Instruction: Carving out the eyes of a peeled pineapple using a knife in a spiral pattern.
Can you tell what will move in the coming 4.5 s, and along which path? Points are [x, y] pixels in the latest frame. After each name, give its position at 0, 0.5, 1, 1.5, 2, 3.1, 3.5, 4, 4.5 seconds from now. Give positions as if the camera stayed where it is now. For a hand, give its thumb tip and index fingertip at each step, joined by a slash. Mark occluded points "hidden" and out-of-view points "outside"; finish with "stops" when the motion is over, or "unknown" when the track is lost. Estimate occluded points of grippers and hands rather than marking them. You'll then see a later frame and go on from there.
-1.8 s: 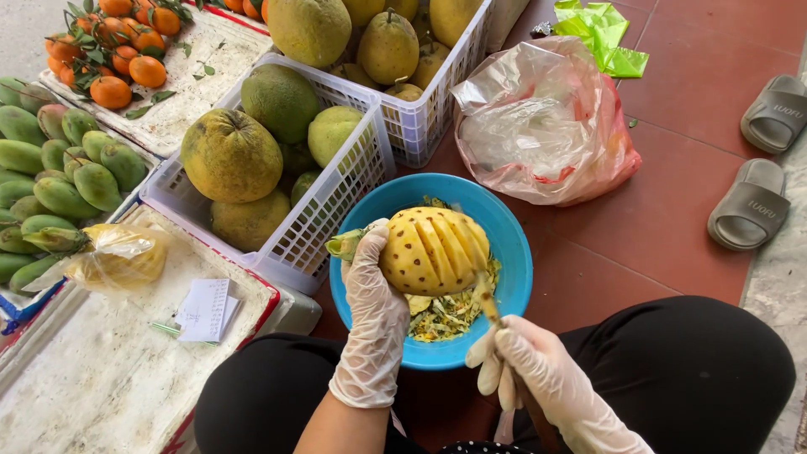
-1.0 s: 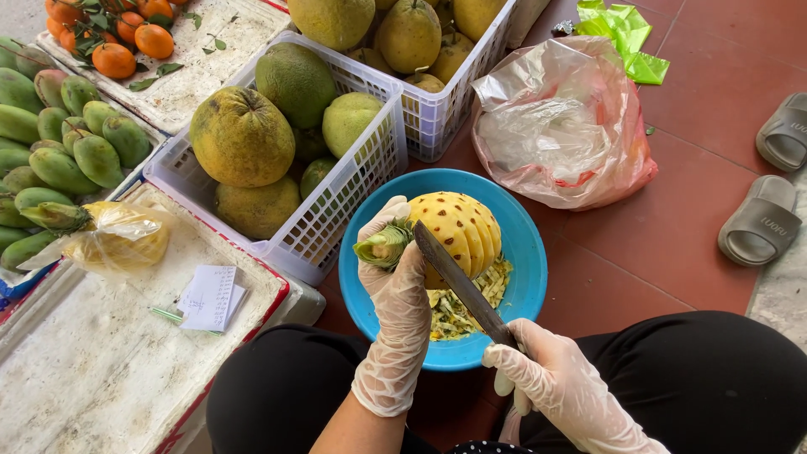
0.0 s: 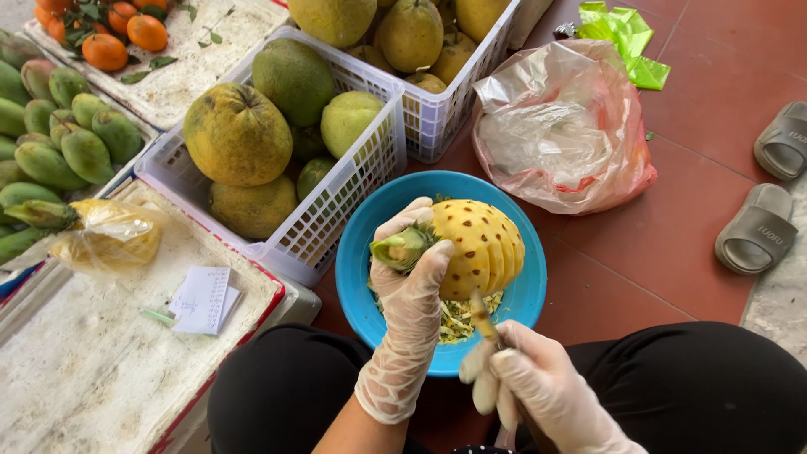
peeled pineapple with green stem: [464, 248] [449, 245] [461, 252] [456, 244] [418, 228] [457, 231] [455, 227] [444, 230] [453, 233]
knife with dark blade and wooden handle: [489, 333] [508, 327] [508, 320] [517, 329] [516, 344] [475, 302] [467, 310] [488, 308] [487, 302]
left hand: [443, 249]/[420, 213] [431, 250]/[413, 214] [452, 259]/[435, 220] [428, 238]/[413, 214] [411, 232]/[383, 205] [398, 234]/[391, 222] [396, 225]/[389, 210] [388, 220]/[389, 214] [401, 227]/[389, 217]
right hand: [493, 349]/[477, 372] [542, 321]/[487, 402] [536, 304]/[481, 384] [541, 340]/[493, 383] [540, 377]/[517, 416] [470, 331]/[472, 345] [474, 337]/[464, 339] [512, 308]/[465, 374] [507, 295]/[463, 359]

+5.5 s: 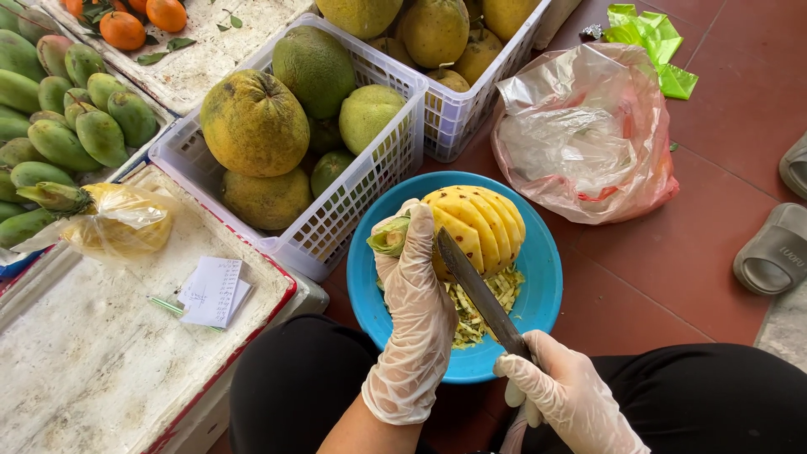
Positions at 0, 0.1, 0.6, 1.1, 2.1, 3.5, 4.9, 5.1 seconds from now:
peeled pineapple with green stem: [464, 232] [463, 232] [468, 233] [472, 236] [470, 243] [499, 252] [524, 269] [509, 261]
knife with dark blade and wooden handle: [499, 325] [499, 327] [494, 314] [493, 320] [517, 321] [563, 348] [520, 331] [543, 341]
left hand: [420, 219]/[417, 210] [420, 220]/[419, 210] [432, 228]/[423, 209] [430, 226]/[425, 210] [422, 216]/[422, 215] [450, 254]/[440, 228] [496, 295]/[485, 255] [460, 272]/[455, 238]
right hand: [503, 358]/[510, 377] [503, 360]/[508, 376] [497, 340]/[492, 366] [504, 346]/[488, 372] [541, 330]/[495, 396] [585, 373]/[549, 385] [540, 368]/[518, 386] [565, 400]/[522, 419]

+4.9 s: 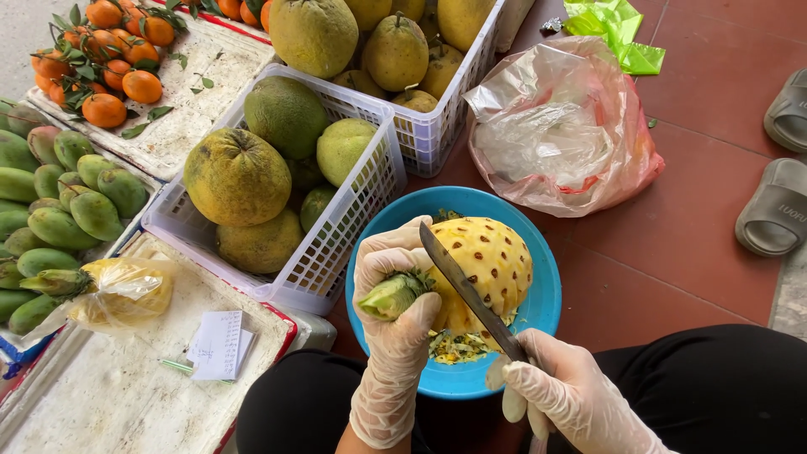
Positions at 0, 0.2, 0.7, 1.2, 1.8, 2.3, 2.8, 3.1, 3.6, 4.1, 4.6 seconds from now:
peeled pineapple with green stem: [464, 275] [452, 269] [449, 270] [465, 276] [464, 277] [460, 272] [447, 258] [454, 260] [472, 266] [467, 270] [468, 276]
knife with dark blade and wooden handle: [496, 329] [518, 336] [525, 334] [519, 324] [552, 319] [528, 347] [535, 359] [530, 356] [526, 362] [539, 358] [533, 349]
left hand: [440, 304]/[426, 267] [407, 287]/[400, 255] [408, 286]/[406, 252] [432, 294]/[421, 263] [461, 306]/[450, 264] [446, 299]/[435, 258] [434, 282]/[418, 248] [432, 285]/[420, 249] [460, 303]/[447, 257] [451, 298]/[440, 258] [458, 303]/[445, 263]
right hand: [515, 363]/[504, 384] [541, 392]/[510, 416] [562, 358]/[517, 391] [548, 338]/[504, 422] [580, 354]/[531, 419] [561, 393]/[541, 416] [577, 400]/[552, 412] [565, 398]/[541, 417] [554, 407]/[549, 415] [572, 397]/[542, 427] [570, 369]/[538, 390]

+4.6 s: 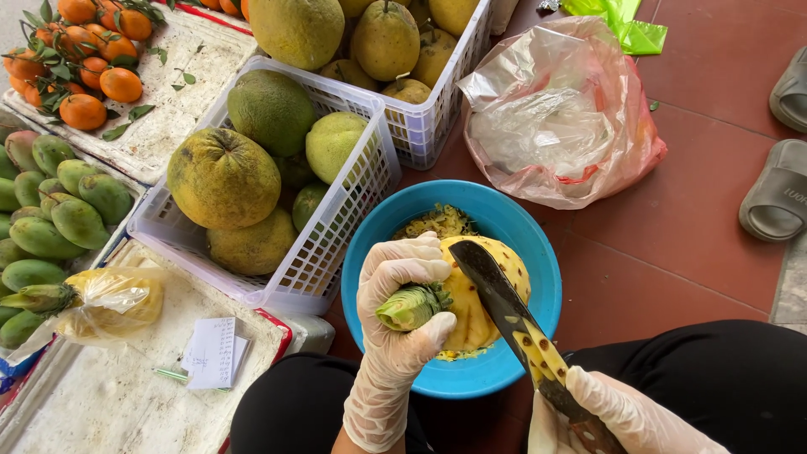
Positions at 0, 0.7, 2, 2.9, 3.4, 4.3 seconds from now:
peeled pineapple with green stem: [467, 293] [444, 261] [433, 260] [447, 275] [457, 280] [452, 274]
knife with dark blade and wooden handle: [535, 352] [542, 359] [520, 345] [504, 369] [502, 363] [516, 343]
left hand: [456, 323]/[441, 279] [397, 269]/[389, 244] [392, 273]/[376, 252] [369, 304]/[379, 267] [379, 309]/[389, 270] [386, 301]/[391, 266]
right hand: [573, 373]/[541, 394] [576, 406]/[549, 428] [532, 394]/[527, 400] [525, 424]/[516, 411] [516, 415]/[518, 413] [535, 414]/[507, 421]

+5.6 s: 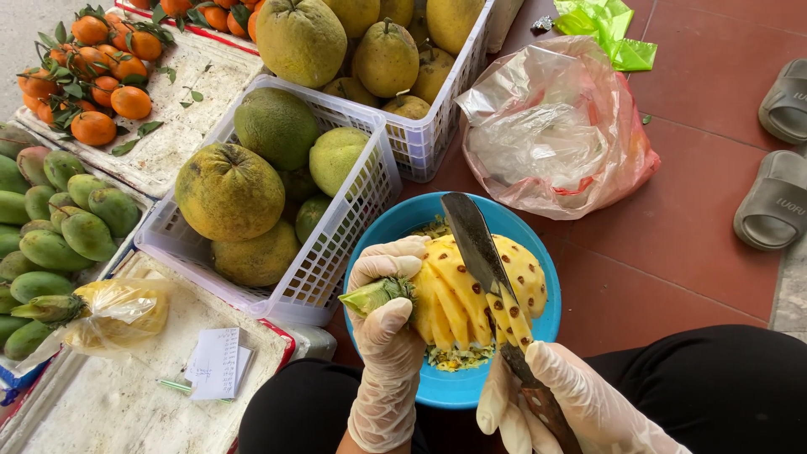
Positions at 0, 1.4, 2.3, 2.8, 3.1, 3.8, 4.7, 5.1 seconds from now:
peeled pineapple with green stem: [462, 290] [433, 268] [455, 274] [470, 283] [457, 280] [454, 280] [473, 285] [472, 279]
knife with dark blade and wooden handle: [508, 325] [528, 373] [489, 349] [491, 344] [481, 353] [511, 329] [518, 319] [498, 319]
left hand: [404, 311]/[403, 275] [403, 285]/[389, 259] [379, 309]/[386, 271] [400, 329]/[407, 284] [385, 312]/[396, 272] [381, 303]/[394, 265] [427, 320]/[424, 280] [445, 316]/[433, 278]
right hand: [537, 346]/[496, 409] [567, 408]/[539, 431] [507, 391]/[515, 403] [506, 383]/[506, 400] [507, 391]/[492, 395] [543, 354]/[499, 371] [546, 346]/[499, 384] [522, 348]/[499, 392]

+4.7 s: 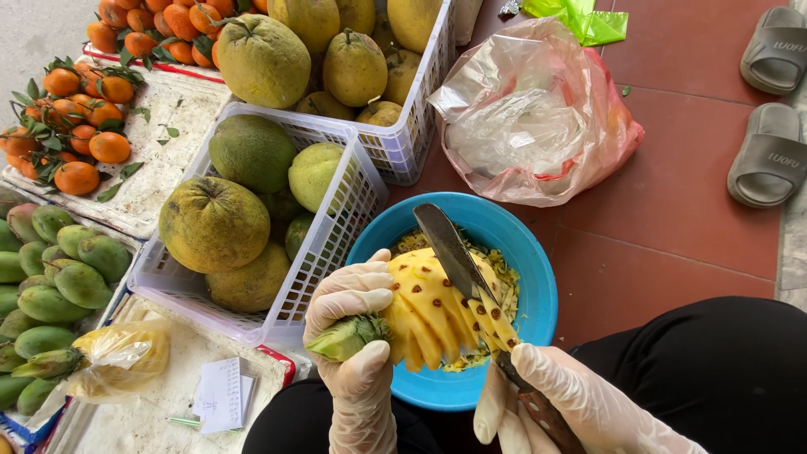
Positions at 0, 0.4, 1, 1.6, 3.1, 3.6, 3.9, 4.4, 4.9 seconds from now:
peeled pineapple with green stem: [426, 306] [426, 299] [417, 283] [415, 282] [406, 284] [414, 301] [424, 310] [419, 293] [420, 295]
knife with dark blade and wooden handle: [492, 325] [473, 327] [490, 364] [503, 340] [497, 356] [485, 366] [477, 355] [512, 334] [509, 338]
left hand: [380, 350]/[377, 307] [401, 342]/[389, 303] [368, 317]/[360, 286] [341, 303]/[355, 267] [322, 318]/[344, 278] [329, 345]/[348, 302] [345, 370]/[358, 317] [341, 331]/[351, 291] [334, 324]/[349, 283]
right hand: [520, 351]/[481, 394] [497, 356]/[483, 401] [524, 393]/[511, 436] [531, 370]/[506, 437] [517, 404]/[526, 414] [508, 417]/[510, 423] [508, 403]/[495, 420] [545, 380]/[500, 396] [545, 368]/[510, 374]

